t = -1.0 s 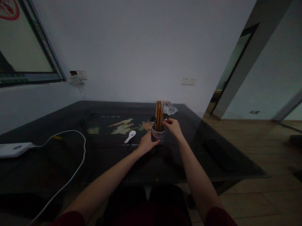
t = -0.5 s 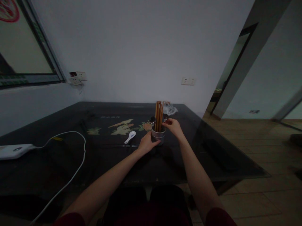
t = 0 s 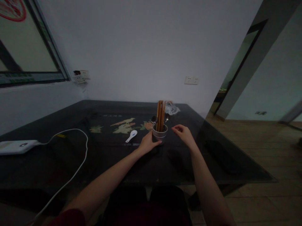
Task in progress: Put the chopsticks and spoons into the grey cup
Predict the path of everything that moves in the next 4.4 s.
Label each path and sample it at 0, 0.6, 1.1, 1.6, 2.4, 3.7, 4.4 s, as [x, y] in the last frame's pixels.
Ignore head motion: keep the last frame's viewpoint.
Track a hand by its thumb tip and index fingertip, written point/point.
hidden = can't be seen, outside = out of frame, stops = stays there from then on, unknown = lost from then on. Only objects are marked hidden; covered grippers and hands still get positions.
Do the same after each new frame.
white ceramic soup spoon: [132, 135] [132, 135] [132, 135] [133, 135] [136, 129] [161, 119] [161, 126]
left hand: [161, 142]/[157, 132] [150, 142]/[151, 126] [131, 130]/[130, 131] [133, 135]/[129, 137] [134, 130]/[134, 131] [159, 118]/[157, 119] [158, 127]/[157, 127]
right hand: [172, 128]/[173, 129] [170, 134]/[169, 134] [164, 146]/[164, 134] [162, 146]/[163, 135] [160, 144]/[163, 133] stops

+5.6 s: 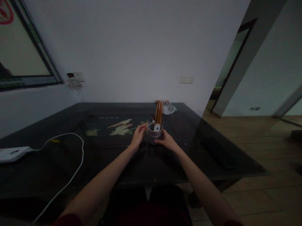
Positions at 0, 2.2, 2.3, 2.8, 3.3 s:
white ceramic soup spoon: [157, 128] [176, 123] [177, 124] stops
grey utensil cup: [155, 134] [174, 128] [175, 129] stops
left hand: [145, 127]/[146, 125] [170, 133]/[172, 125] [172, 133]/[173, 126] stops
right hand: [155, 142]/[158, 132] [175, 134]/[175, 127] stops

